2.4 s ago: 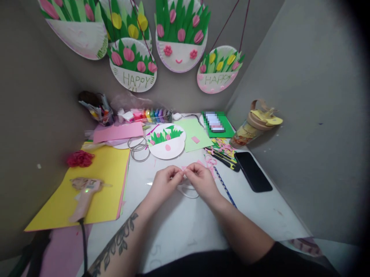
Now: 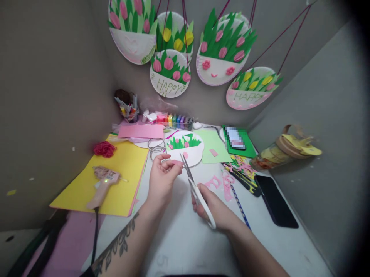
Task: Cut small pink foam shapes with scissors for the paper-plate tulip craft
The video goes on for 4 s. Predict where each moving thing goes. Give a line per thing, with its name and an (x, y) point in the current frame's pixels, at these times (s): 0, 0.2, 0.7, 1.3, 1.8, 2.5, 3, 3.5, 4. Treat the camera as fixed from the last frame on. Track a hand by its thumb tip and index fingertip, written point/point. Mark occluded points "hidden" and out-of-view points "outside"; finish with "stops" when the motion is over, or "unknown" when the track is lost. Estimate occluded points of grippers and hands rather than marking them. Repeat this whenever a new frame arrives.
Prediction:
left hand: (182, 162)/(169, 157) (182, 163)/(171, 159) (182, 163)/(172, 162) (181, 163)/(172, 163) (182, 163)/(172, 162) (184, 163)/(172, 162) (184, 165)/(172, 163) (183, 164)/(171, 163) (183, 169)/(171, 166)

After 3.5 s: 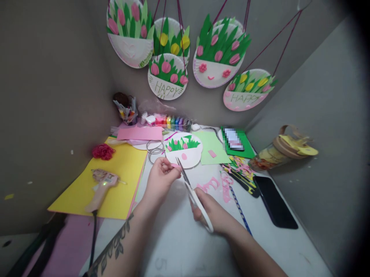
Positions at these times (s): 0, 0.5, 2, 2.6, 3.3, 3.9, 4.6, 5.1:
white-handled scissors: (188, 185) (190, 188) (184, 198) stops
narrow pink foam petal: (175, 166) (175, 168) (182, 167) (199, 178) (192, 169) (188, 167) (188, 170) (193, 155)
left hand: (181, 166)/(169, 165) (181, 171)/(169, 168) (183, 165)/(182, 167) (200, 177)/(201, 178) (191, 173)/(191, 175) (186, 170)/(185, 174) (187, 173)/(188, 178) (183, 173)/(185, 174)
right hand: (194, 214)/(195, 207) (198, 216)/(199, 208) (198, 206)/(192, 193) (202, 176)/(203, 179) (195, 168)/(196, 169) (196, 159)/(197, 162) (189, 170)/(190, 171) (196, 152)/(194, 155)

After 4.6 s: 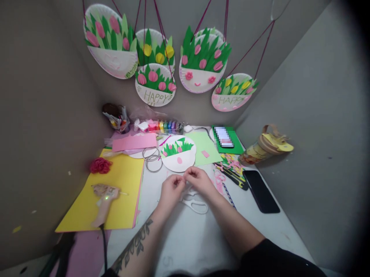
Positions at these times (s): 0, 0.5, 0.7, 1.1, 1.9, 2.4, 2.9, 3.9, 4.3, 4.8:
white-handled scissors: (185, 199) (185, 199) (185, 199) (185, 199) (185, 199) (182, 197) (205, 173) (188, 188) stops
narrow pink foam petal: (184, 176) (188, 160) (186, 158) stops
wider pink foam piece: (206, 154) (206, 154) (206, 154) (206, 154) (190, 171) (173, 169) (161, 169) (175, 176) stops
left hand: (184, 180)/(185, 184) (181, 179)/(182, 180) (180, 179)/(181, 180) (180, 178)/(181, 179) (187, 179)/(184, 174) (177, 172)/(173, 173) (167, 170)/(165, 172) (179, 178)/(174, 176) stops
right hand: (185, 176)/(186, 177) (190, 157)/(189, 159) (187, 156)/(187, 159) (209, 151)/(208, 153) (189, 172)/(193, 168) (195, 202)/(192, 192) (207, 188)/(212, 188) (186, 214)/(191, 208) stops

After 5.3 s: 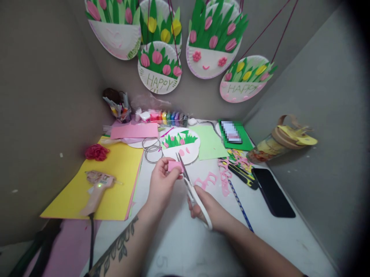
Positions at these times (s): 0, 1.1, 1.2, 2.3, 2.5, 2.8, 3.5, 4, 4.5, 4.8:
right hand: (187, 205)/(192, 203) (188, 211)/(192, 204) (189, 210)/(193, 203) (193, 213)/(195, 205) stops

